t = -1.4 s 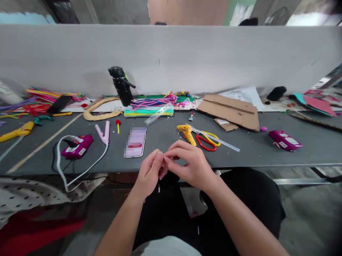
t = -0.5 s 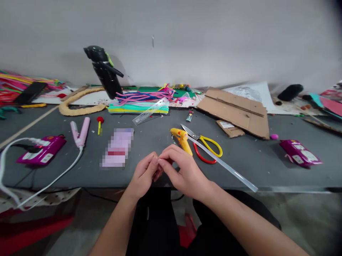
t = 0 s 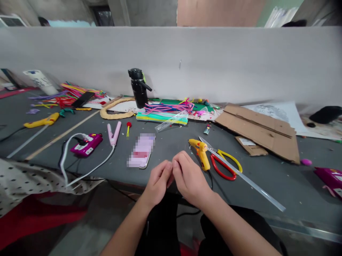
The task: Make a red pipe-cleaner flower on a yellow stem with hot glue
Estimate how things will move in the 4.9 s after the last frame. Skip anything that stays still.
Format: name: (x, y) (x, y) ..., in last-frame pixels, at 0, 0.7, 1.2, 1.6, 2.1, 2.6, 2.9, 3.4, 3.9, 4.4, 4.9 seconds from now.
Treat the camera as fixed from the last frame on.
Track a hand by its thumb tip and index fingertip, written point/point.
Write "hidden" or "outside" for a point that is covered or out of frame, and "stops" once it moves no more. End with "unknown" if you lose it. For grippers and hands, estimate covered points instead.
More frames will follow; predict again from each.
pink mini hair straightener: (114, 136) (108, 130) (146, 142) (162, 137) (166, 141) (171, 144) (171, 143) (168, 140) (172, 140) (172, 142) (163, 147)
red pipe-cleaner flower with yellow stem: (129, 127) (129, 127) (129, 127) (127, 128) (138, 101) (156, 117) (153, 113) (160, 121) stops
left hand: (169, 164)/(167, 179) (110, 138)/(101, 147) (136, 159)/(136, 170) (131, 123)/(125, 123) (135, 96)/(133, 96) (154, 114)/(151, 114) (147, 112)/(146, 112) (154, 123)/(153, 120) stops
right hand: (174, 163)/(173, 169) (144, 177)/(153, 187) (137, 145)/(140, 153) (149, 147)/(155, 150) (158, 144)/(159, 151) (176, 137)/(163, 147) (176, 137)/(162, 143) (166, 142)/(164, 146) (173, 139)/(165, 140) (170, 147)/(162, 144) (162, 154)/(157, 150)

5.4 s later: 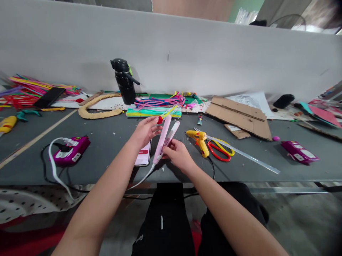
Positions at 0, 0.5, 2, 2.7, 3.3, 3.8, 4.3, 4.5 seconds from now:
pink mini hair straightener: (161, 142) (163, 141) (173, 144) (172, 142) (171, 143) (170, 143) (176, 140) (177, 140)
red pipe-cleaner flower with yellow stem: (162, 119) (163, 119) (162, 119) (168, 127) (167, 128) (166, 127) (163, 125) (162, 125)
left hand: (160, 119)/(157, 118) (160, 120)/(157, 119) (161, 119)/(158, 118) (167, 127)/(165, 124) (168, 130)/(167, 126) (166, 129)/(164, 125) (163, 126)/(160, 123) (162, 125)/(159, 122)
right hand: (161, 148)/(162, 145) (162, 146)/(164, 145) (172, 132)/(166, 141) (166, 136)/(168, 144) (165, 136)/(167, 146) (166, 136)/(168, 147) (171, 133)/(172, 144) (173, 132)/(173, 143)

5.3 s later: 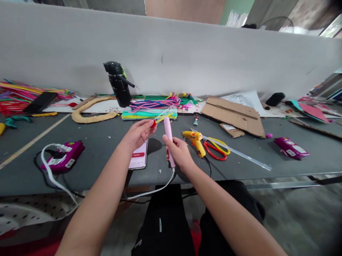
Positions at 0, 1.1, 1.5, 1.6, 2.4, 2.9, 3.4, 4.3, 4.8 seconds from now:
red pipe-cleaner flower with yellow stem: (157, 123) (163, 129) (162, 130) (161, 130) (159, 132) (161, 131) (161, 131) (156, 128) (161, 128)
left hand: (154, 122)/(153, 122) (161, 132)/(161, 127) (159, 126)/(162, 128) (158, 124)/(162, 128) (163, 127)/(163, 128) (163, 129)/(162, 128) (161, 130)/(162, 130) (154, 125)/(155, 125) (159, 128)/(158, 127)

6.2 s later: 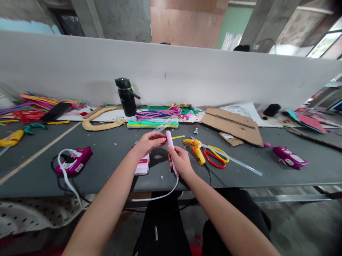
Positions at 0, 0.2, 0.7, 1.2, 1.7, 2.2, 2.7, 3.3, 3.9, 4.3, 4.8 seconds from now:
pink mini hair straightener: (172, 151) (172, 151) (174, 149) (178, 148) (171, 149) stops
red pipe-cleaner flower with yellow stem: (166, 139) (165, 139) (164, 138) (153, 131) (165, 138) (165, 140) (164, 137) (156, 130) (165, 138) stops
left hand: (165, 140)/(165, 137) (166, 140)/(164, 137) (162, 138)/(160, 135) (152, 131)/(150, 129) (164, 139)/(163, 136) (166, 141)/(165, 138) (163, 138)/(161, 135) (153, 130)/(151, 128) (164, 137)/(163, 136) (166, 139)/(165, 136) (164, 139)/(162, 135)
right hand: (169, 146)/(169, 155) (169, 146)/(169, 155) (171, 144)/(170, 153) (176, 142)/(174, 150) (169, 146)/(169, 156) (168, 146)/(169, 156) (173, 144)/(171, 153) (170, 146)/(171, 154) stops

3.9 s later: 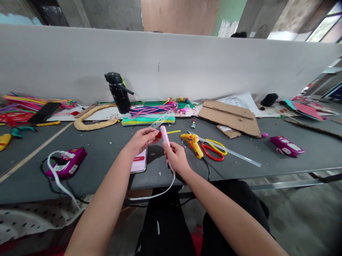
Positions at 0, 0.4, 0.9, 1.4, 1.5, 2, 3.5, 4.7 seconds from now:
red pipe-cleaner flower with yellow stem: (160, 134) (162, 134) (160, 134) (155, 131) (154, 131) (158, 132) (159, 134) (161, 135)
left hand: (159, 133)/(159, 132) (161, 135)/(161, 132) (159, 135)/(157, 132) (153, 132)/(151, 129) (152, 131)/(149, 128) (156, 131)/(156, 129) (158, 134)/(156, 132) (161, 131)/(161, 135)
right hand: (164, 143)/(165, 152) (165, 143)/(165, 151) (165, 142)/(166, 151) (170, 139)/(169, 149) (171, 139)/(170, 148) (163, 143)/(166, 151) (168, 140)/(168, 149) (164, 142)/(165, 152)

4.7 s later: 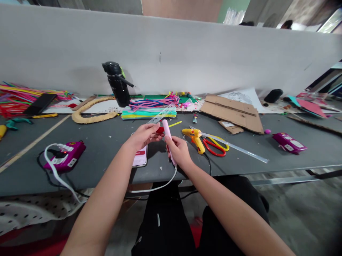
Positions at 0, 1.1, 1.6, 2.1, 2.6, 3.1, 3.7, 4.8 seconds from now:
red pipe-cleaner flower with yellow stem: (162, 129) (158, 127) (156, 123) (162, 128) (164, 128) (162, 128) (156, 126) (162, 128)
left hand: (162, 125)/(163, 129) (158, 126)/(157, 126) (155, 122)/(155, 123) (161, 122)/(163, 130) (164, 128)/(164, 125) (162, 127)/(160, 126) (156, 124)/(154, 124) (161, 122)/(162, 127)
right hand: (166, 136)/(166, 146) (173, 133)/(171, 142) (167, 135)/(170, 145) (166, 136)/(167, 147) (167, 136)/(168, 147) (168, 135)/(168, 146) (171, 134)/(170, 143) (167, 137)/(167, 147)

